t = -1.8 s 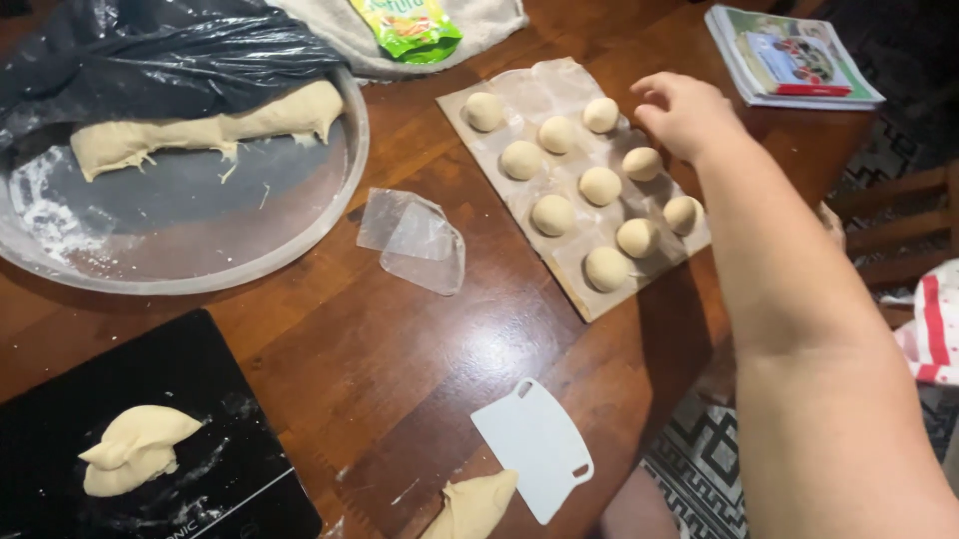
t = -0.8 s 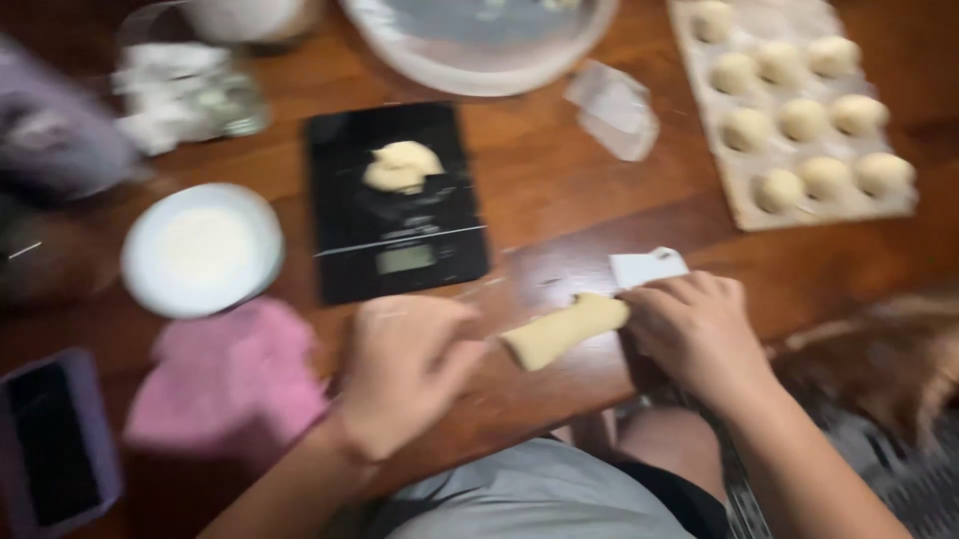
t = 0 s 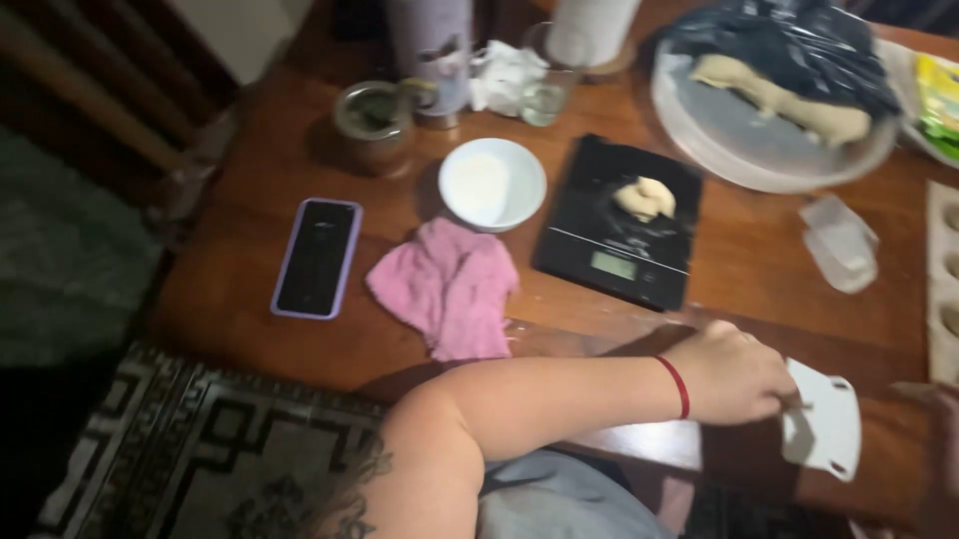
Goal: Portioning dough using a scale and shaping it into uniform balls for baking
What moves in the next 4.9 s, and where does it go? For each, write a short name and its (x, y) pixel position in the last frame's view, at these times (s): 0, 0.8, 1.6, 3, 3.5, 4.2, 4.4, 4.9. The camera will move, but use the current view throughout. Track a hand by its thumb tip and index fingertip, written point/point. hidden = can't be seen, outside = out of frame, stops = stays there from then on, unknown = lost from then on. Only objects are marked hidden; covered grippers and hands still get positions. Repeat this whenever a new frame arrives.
dough portion: (646, 199) (632, 197) (626, 301) (625, 336) (608, 347) (622, 364) (631, 354) (625, 344)
left hand: (777, 406)/(785, 401) (621, 334)/(638, 306) (582, 247)/(594, 233) (618, 340)/(640, 325) (614, 325)/(634, 331) (625, 332)/(641, 342) (628, 356)/(635, 338) (635, 347)/(647, 321)
right hand: (863, 369)/(855, 367) (623, 211)/(636, 188) (648, 299)/(642, 283) (639, 371)/(651, 358) (620, 374)/(646, 353) (643, 374)/(655, 348) (670, 369)/(670, 346) (641, 374)/(649, 351)

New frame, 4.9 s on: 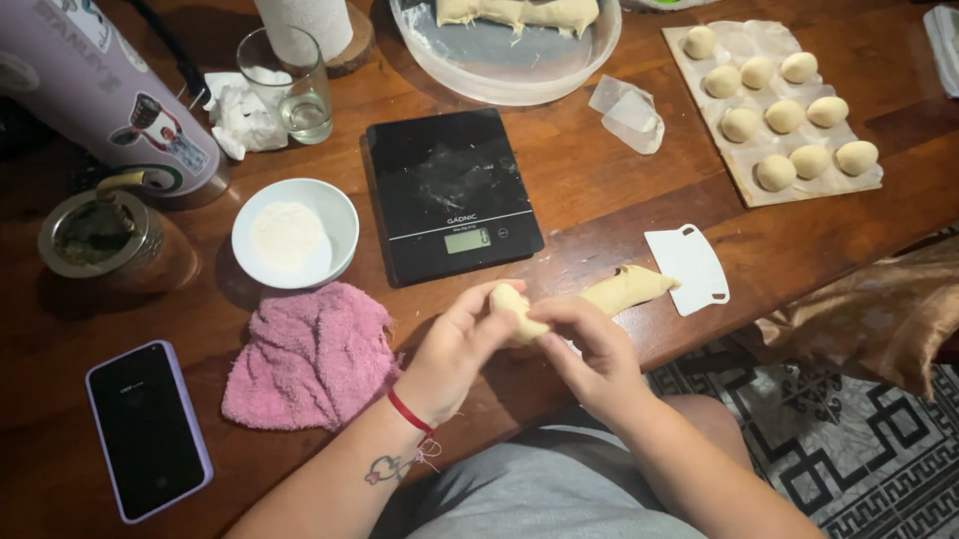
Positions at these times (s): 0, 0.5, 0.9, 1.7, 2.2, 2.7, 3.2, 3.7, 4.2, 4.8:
dough portion: (512, 313) (508, 330) (506, 341) (526, 313) (519, 318) (514, 322) (513, 337) (525, 317) (515, 332) (525, 346)
left hand: (520, 315)/(518, 282) (499, 296)/(527, 291) (514, 312)/(532, 291) (514, 305)/(500, 290) (534, 335)/(525, 294) (524, 320)/(531, 300) (496, 309)/(526, 302) (530, 324)/(529, 290) (512, 307)/(537, 300) (527, 321)/(549, 328)
right hand: (538, 336)/(533, 312) (510, 368)/(518, 330) (507, 374)/(519, 323) (547, 332)/(551, 301) (533, 344)/(539, 318) (523, 348)/(526, 318) (540, 342)/(525, 318) (539, 344)/(540, 323) (520, 365)/(525, 336) (531, 358)/(534, 335)

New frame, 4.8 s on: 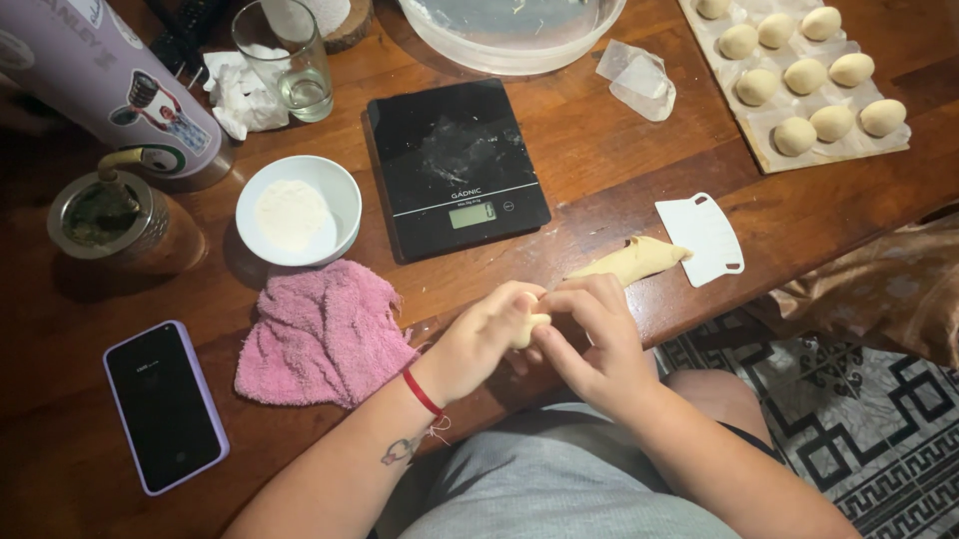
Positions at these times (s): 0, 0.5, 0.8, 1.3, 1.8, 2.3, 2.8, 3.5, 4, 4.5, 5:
dough portion: (529, 320) (525, 323) (510, 319) (500, 321) (514, 318) (531, 315) (521, 321) (508, 329) hidden hidden hidden
left hand: (531, 295)/(554, 301) (525, 294)/(545, 296) (504, 277)/(543, 302) (502, 282)/(521, 307) (532, 346)/(516, 237) (513, 376)/(525, 242) (431, 301)/(434, 212) (431, 276)/(438, 218) (432, 273)/(441, 219) (437, 273)/(449, 225) (439, 268)/(455, 227)
right hand: (535, 331)/(537, 308) (531, 332)/(537, 306) (527, 338)/(529, 300) (511, 337)/(523, 290) (539, 311)/(496, 316) (555, 317)/(530, 294) (494, 350)/(479, 299) (491, 360)/(484, 295) (460, 396)/(448, 329) (485, 392)/(457, 375) (528, 388)/(489, 346)

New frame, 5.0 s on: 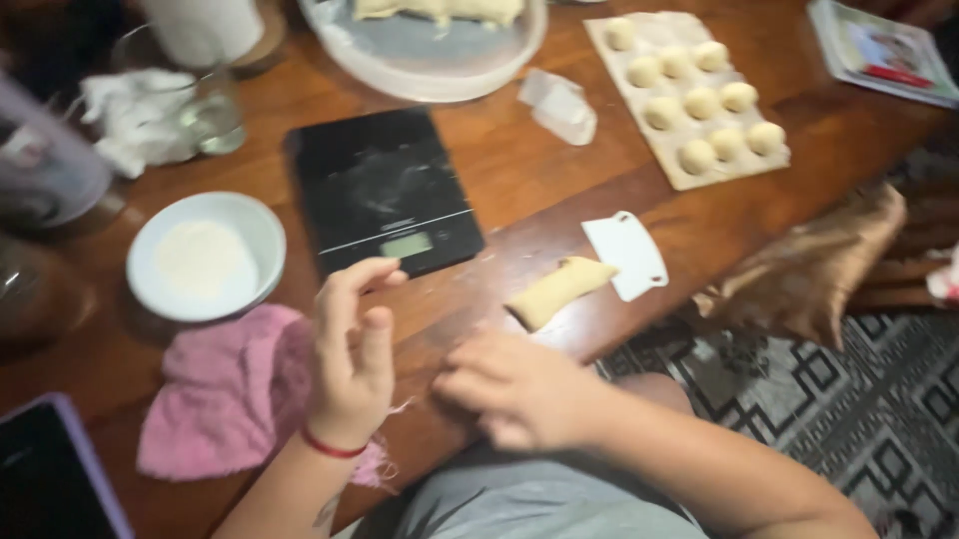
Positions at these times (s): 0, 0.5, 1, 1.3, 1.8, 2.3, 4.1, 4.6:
dough portion: hidden (490, 377) (477, 372) (481, 372) (487, 373) (493, 374) (658, 15) (656, 17)
left hand: (376, 314)/(391, 265) (389, 305)/(397, 267) (397, 309)/(407, 276) (402, 310)/(415, 278) (400, 315)/(413, 279) (406, 318)/(419, 286) unknown
right hand: (478, 427)/(436, 384) (497, 390)/(461, 365) (463, 399)/(452, 353) (477, 448)/(435, 425) (497, 421)/(459, 399) (487, 396)/(475, 360) (654, 23)/(654, 3) (680, 22)/outside

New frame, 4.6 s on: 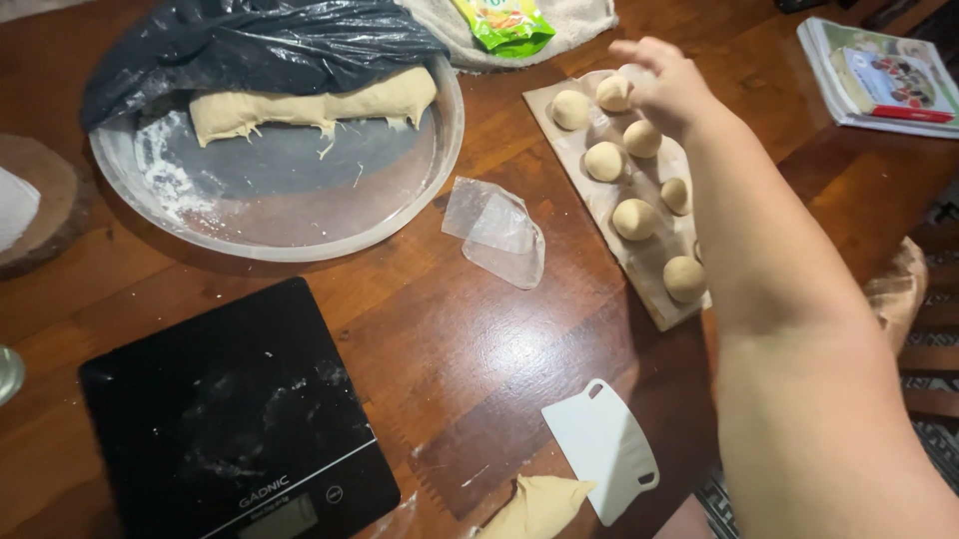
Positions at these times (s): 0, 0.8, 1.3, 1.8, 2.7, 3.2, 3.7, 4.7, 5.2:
white plastic dough scraper: hidden (604, 500) outside outside outside outside outside outside outside
cut chunk of dough: hidden hidden hidden outside (247, 506) (247, 429) (228, 425) stops
right hand: (645, 101)/(613, 53) (588, 480)/(627, 402) outside/(653, 456) outside/(535, 472) (664, 452)/(691, 397) (653, 448)/(676, 394) (653, 452)/(676, 400) (613, 445)/(614, 388) (403, 421)/(377, 395)

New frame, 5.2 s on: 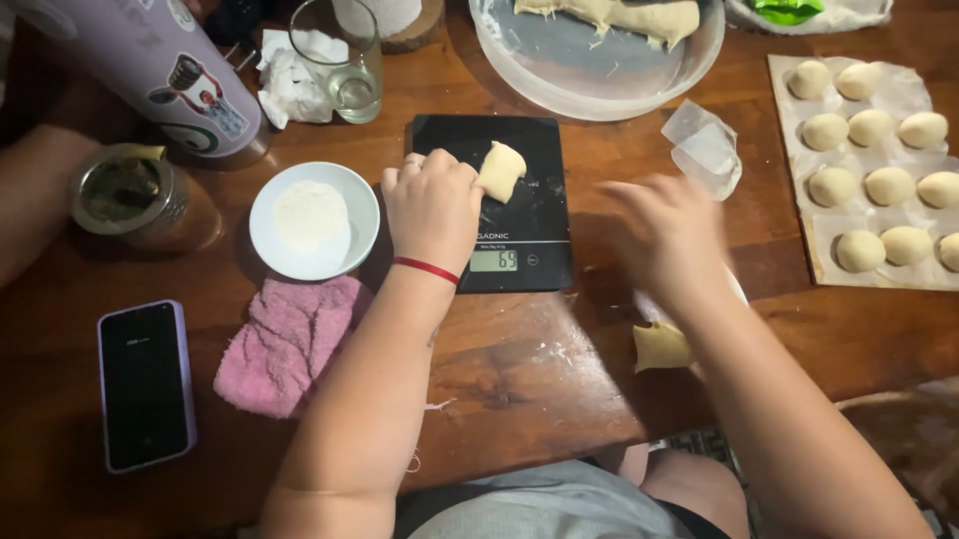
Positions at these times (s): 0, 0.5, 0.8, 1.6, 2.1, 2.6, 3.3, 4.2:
cut chunk of dough: (501, 171) (493, 156) (501, 159) (501, 166) (500, 175) (500, 175) (497, 181) (520, 191)
left hand: (476, 193)/(470, 187) (487, 182)/(486, 193) (496, 169)/(497, 168) (561, 209)/(574, 193) (476, 187)/(471, 175) (479, 180)/(480, 189) (493, 157)/(493, 153) (530, 172)/(530, 174)
right hand: (604, 226)/(603, 193) (491, 186)/(497, 183) (499, 194)/(496, 160) (705, 316)/(711, 307) (660, 358)/(671, 341) (553, 254)/(557, 242) (521, 209)/(512, 175) (714, 354)/(712, 347)

